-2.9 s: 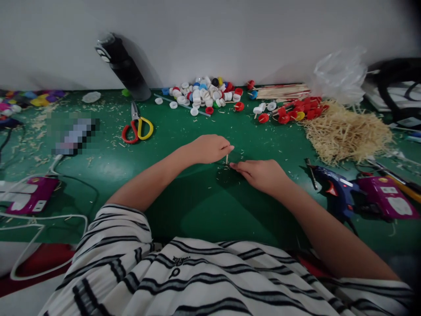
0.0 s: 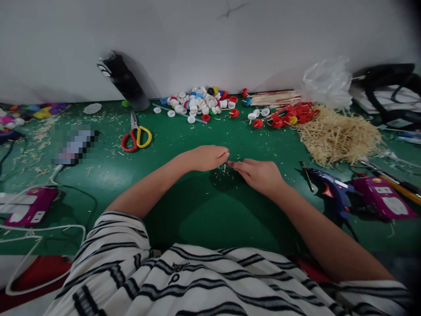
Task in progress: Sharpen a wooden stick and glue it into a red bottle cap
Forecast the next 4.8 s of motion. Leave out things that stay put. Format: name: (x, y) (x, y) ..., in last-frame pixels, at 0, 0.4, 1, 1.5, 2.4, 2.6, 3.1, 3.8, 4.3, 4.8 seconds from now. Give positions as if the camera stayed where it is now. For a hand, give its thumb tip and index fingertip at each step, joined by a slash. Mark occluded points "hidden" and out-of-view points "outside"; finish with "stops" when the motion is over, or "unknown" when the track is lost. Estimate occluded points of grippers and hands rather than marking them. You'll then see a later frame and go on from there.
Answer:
thin wooden stick: (225, 165) (224, 164) (224, 164) (219, 173) (225, 167) (226, 165) (228, 164) (230, 161) stops
small black-handled knife: (232, 165) (231, 166) (232, 174) (230, 172) (236, 170) (236, 167) (234, 166) (235, 162) stops
right hand: (237, 168)/(231, 166) (236, 169)/(229, 168) (237, 174)/(231, 174) (233, 174)/(229, 175) (238, 171)/(230, 169) (239, 168)/(231, 165) (235, 165)/(237, 169) stops

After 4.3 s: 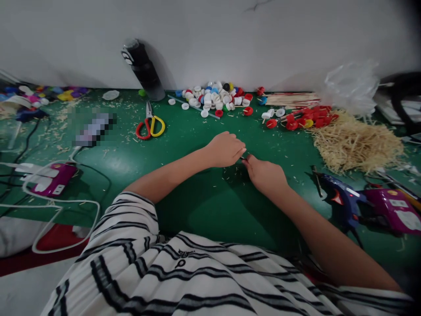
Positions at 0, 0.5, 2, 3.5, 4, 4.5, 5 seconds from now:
thin wooden stick: (241, 158) (241, 157) (232, 157) stops
small black-handled knife: (245, 157) (245, 158) (236, 158) (236, 159) (236, 163) (236, 162) (235, 158)
left hand: (243, 150)/(235, 156) (243, 149)/(235, 154) (239, 148)/(224, 151) stops

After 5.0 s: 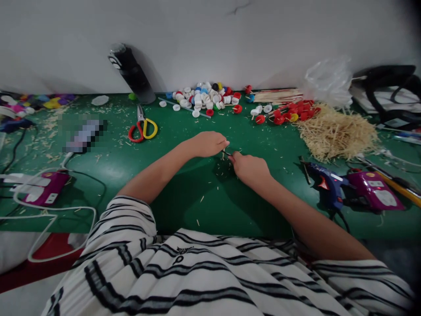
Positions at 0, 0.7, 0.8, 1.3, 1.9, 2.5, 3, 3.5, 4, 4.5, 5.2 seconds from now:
small black-handled knife: (228, 154) (228, 158) (228, 158) (228, 162) (230, 159) (226, 167) (231, 166) (235, 163) (221, 190) (230, 177) (242, 169)
right hand: (231, 157)/(235, 160) (232, 160)/(236, 166) (232, 161)/(236, 166) (233, 164)/(236, 167) (232, 163)/(233, 162) (227, 169)/(222, 160) (228, 167)/(227, 166) (232, 164)/(233, 167) (224, 190)/(206, 186) (236, 178)/(221, 172) (244, 170)/(233, 168)

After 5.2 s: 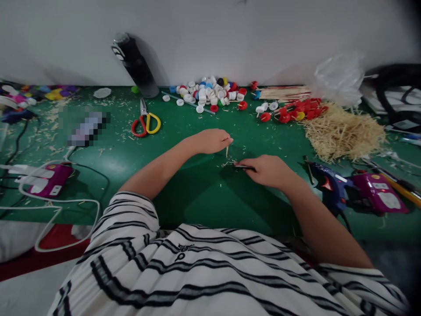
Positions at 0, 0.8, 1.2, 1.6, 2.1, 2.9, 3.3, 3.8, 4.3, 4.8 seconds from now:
small black-handled knife: (245, 167) (236, 153) (236, 153) (237, 152) (237, 153) (238, 155) (240, 159) (237, 158) (236, 160) (239, 162)
right hand: (247, 168)/(236, 165) (238, 154)/(231, 151) (238, 154)/(232, 155) (239, 152)/(233, 152) (239, 154)/(233, 154) (243, 157)/(236, 159) (244, 161)/(238, 164) (239, 159)/(233, 160) (240, 162)/(234, 165) (244, 164)/(237, 167)

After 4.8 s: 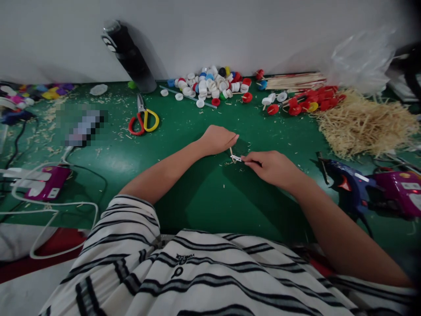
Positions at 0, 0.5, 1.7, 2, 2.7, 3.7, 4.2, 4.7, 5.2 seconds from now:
small black-handled knife: (244, 160) (244, 152) (240, 153) (240, 154) (238, 153) (243, 152) (240, 153) (243, 155) (247, 159)
right hand: (249, 163)/(242, 166) (246, 153)/(239, 153) (243, 155)/(237, 156) (243, 156)/(238, 158) (243, 155)/(237, 157) (246, 153)/(240, 153) (243, 154)/(238, 155) (246, 157)/(241, 159) (250, 160)/(244, 161)

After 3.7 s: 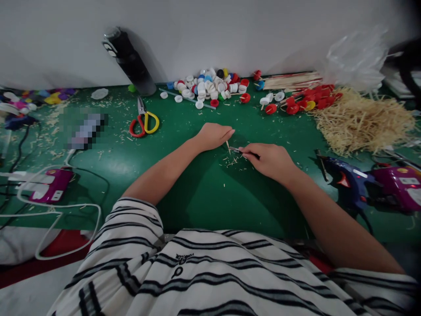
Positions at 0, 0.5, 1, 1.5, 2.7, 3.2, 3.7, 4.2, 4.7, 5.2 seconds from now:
right hand: (246, 153)/(240, 153) (243, 154)/(238, 155) (245, 157)/(241, 158) (250, 160)/(244, 161) (250, 160)/(246, 161) (242, 152)/(238, 151) (244, 154)/(240, 155) (249, 160)/(244, 160) (242, 153)/(238, 155) (246, 158)/(242, 159)

